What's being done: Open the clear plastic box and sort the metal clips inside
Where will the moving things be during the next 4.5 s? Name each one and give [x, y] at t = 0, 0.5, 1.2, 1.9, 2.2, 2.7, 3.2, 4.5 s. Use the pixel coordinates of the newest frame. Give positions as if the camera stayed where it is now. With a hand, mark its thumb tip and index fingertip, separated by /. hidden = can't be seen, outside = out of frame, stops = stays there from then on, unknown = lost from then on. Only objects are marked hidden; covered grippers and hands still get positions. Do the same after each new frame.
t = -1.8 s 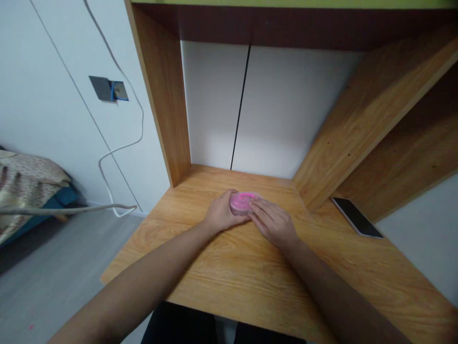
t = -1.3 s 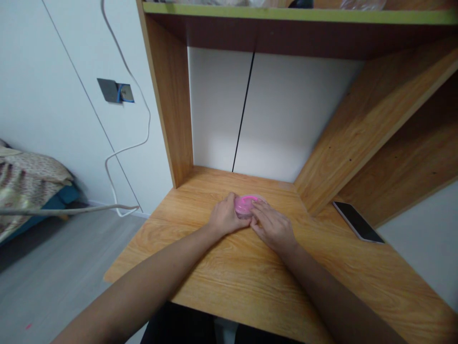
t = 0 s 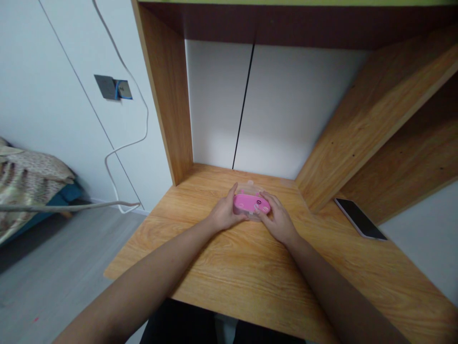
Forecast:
clear plastic box with hinged lid: [250, 206] [252, 204] [249, 200] [249, 197] [247, 198] [246, 199] [247, 197] [254, 197]
pink oval tray: [251, 203] [253, 201] [254, 200] [251, 204] [247, 211] [244, 214] [246, 210] [226, 187]
small black ring: [259, 202] [261, 201] [262, 200] [259, 201] [252, 207] [248, 211] [252, 206] [225, 190]
left hand: [250, 219]/[237, 183] [248, 218]/[238, 184] [243, 211]/[234, 182] [231, 194]/[234, 192] [234, 199]/[235, 200] [236, 201]/[237, 200] [240, 202]/[243, 198] [217, 191]/[219, 189]
right hand: [256, 210]/[258, 194] [256, 211]/[261, 195] [258, 210]/[263, 192] [254, 215]/[259, 195] [249, 222]/[250, 201] [245, 226]/[245, 204] [250, 221]/[251, 198] [261, 206]/[262, 204]

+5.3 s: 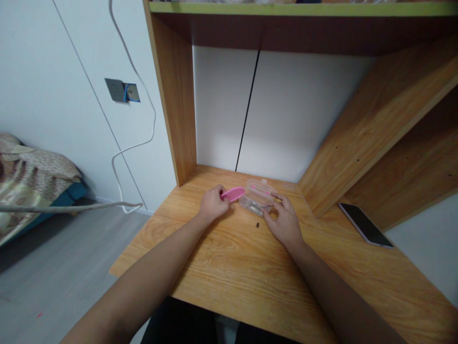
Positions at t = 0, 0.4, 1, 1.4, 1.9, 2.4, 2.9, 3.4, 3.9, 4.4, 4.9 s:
pink oval tray: [233, 194] [232, 196] [221, 188] [219, 190] stops
black snap hair clip: hidden hidden hidden hidden hidden hidden hidden hidden [254, 205] [256, 210] [258, 216]
left hand: [224, 200]/[226, 198] [225, 202]/[224, 202] [214, 193]/[215, 183] [216, 196]/[218, 185] [250, 228]/[253, 230] [240, 211]/[235, 214] [232, 204]/[227, 206] [236, 201]/[231, 203] [240, 201]/[240, 196] [241, 211]/[246, 202] [241, 216]/[251, 197]
right hand: [264, 209]/[265, 207] [264, 209]/[264, 207] [263, 212]/[261, 205] [264, 211]/[263, 207] [264, 210]/[264, 207] [264, 210]/[264, 207] [264, 208]/[267, 199] [266, 205]/[272, 194] [262, 213]/[265, 194] [270, 207]/[268, 200] [273, 207]/[270, 205]

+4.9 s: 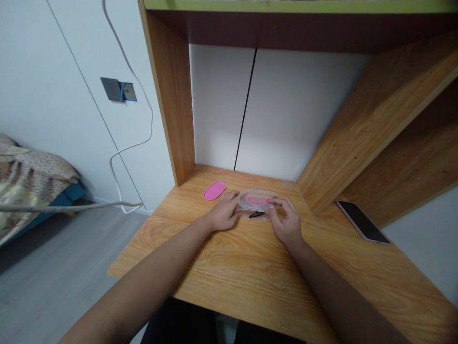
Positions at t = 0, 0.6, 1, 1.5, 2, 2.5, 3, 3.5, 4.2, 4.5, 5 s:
clear plastic box with hinged lid: [256, 203] [256, 204] [255, 199] [253, 194] [254, 193] [249, 199] [251, 197] stops
black snap hair clip: [256, 215] [252, 231] [252, 231] [252, 231] [252, 231] [252, 231] [252, 231] [252, 231] [259, 226] stops
black snap hair clip: hidden hidden [252, 215] [252, 215] [252, 215] [252, 215] [252, 215] [252, 215] [239, 220] stops
left hand: [240, 215]/[249, 195] [237, 211]/[248, 196] [233, 206]/[246, 188] [238, 197]/[236, 181] [239, 197]/[239, 186] [241, 201]/[238, 188] [238, 203]/[238, 187] [248, 221]/[249, 215] [239, 227]/[248, 224] [238, 224]/[247, 223] [243, 228]/[247, 224]
right hand: [272, 206]/[268, 204] [272, 208]/[268, 205] [271, 208]/[267, 203] [262, 210]/[267, 190] [261, 209]/[266, 191] [261, 208]/[259, 196] [264, 206]/[265, 192] [259, 215]/[255, 214] [256, 231]/[248, 223] [257, 225]/[249, 221] [253, 234]/[249, 225]

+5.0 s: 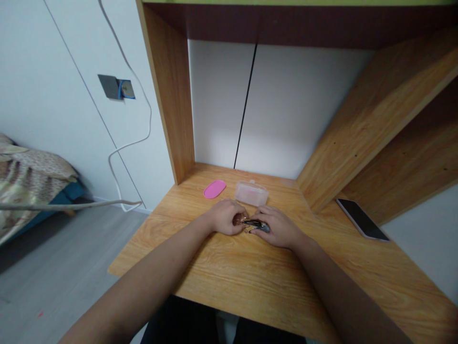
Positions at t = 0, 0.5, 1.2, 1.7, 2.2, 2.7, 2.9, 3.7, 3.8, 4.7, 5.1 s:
black snap hair clip: [256, 224] [257, 224] [257, 216] [255, 212] [256, 205] [259, 205] [259, 205] [263, 207] [262, 205] [262, 203] [258, 206]
black snap hair clip: [238, 219] [239, 215] [247, 215] [247, 211] [248, 202] [251, 196] [251, 195] [253, 208] [253, 204] [255, 206] [254, 209]
left hand: [243, 226]/[247, 222] [244, 218]/[247, 215] [250, 223]/[244, 221] [249, 212]/[248, 216] [243, 201]/[246, 206] [245, 203]/[250, 199] [245, 202]/[250, 198] [252, 217]/[254, 215] [251, 211]/[251, 210] [253, 215]/[254, 211] [252, 215]/[252, 216]
right hand: [253, 232]/[249, 223] [253, 228]/[253, 225] [255, 218]/[253, 218] [254, 216]/[252, 213] [261, 209]/[255, 203] [264, 208]/[260, 205] [264, 209]/[258, 204] [261, 211]/[259, 204] [262, 210]/[259, 202] [262, 208]/[264, 201] [260, 210]/[264, 204]

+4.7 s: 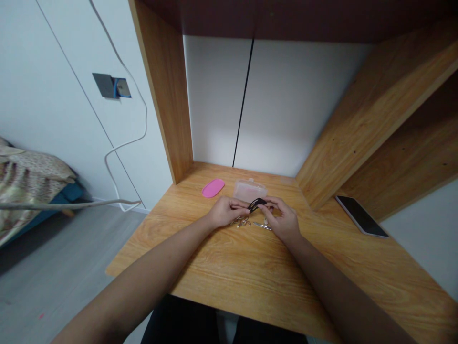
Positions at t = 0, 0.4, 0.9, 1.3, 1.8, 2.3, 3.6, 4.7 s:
black snap hair clip: [260, 202] [257, 204] [242, 187] [237, 182] [239, 190] [241, 194] hidden hidden
black snap hair clip: [253, 204] [252, 207] [240, 186] [235, 183] [238, 190] [238, 195] hidden hidden
left hand: [252, 213]/[253, 210] [251, 214]/[251, 214] [236, 193]/[236, 193] [230, 189]/[231, 189] [233, 193]/[235, 186] [241, 203]/[243, 187] [239, 206]/[236, 183] [248, 225]/[250, 223]
right hand: [261, 206]/[263, 200] [259, 208]/[262, 202] [263, 203]/[264, 187] [262, 207]/[258, 196] [261, 208]/[258, 198] [262, 206]/[258, 203] [261, 206]/[260, 195] [256, 214]/[259, 227]

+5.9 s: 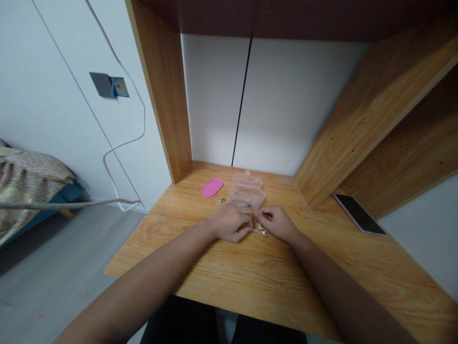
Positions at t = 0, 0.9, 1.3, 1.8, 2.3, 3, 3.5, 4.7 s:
long gold hair clip: [259, 232] [251, 201] [255, 203] [250, 204] [248, 196] [245, 194] [247, 194] [249, 195]
long gold hair clip: [261, 226] [256, 202] [262, 207] [255, 204] [265, 196] [257, 195] stops
left hand: [251, 231]/[251, 231] [244, 203]/[253, 196] [251, 211]/[255, 211] [253, 212]/[251, 218] [249, 205]/[246, 216] [248, 204]/[247, 210] stops
right hand: [256, 215]/[259, 225] [257, 211]/[253, 208] [258, 209]/[263, 201] [253, 210]/[253, 212] [262, 201]/[261, 203] [255, 205]/[252, 210] stops

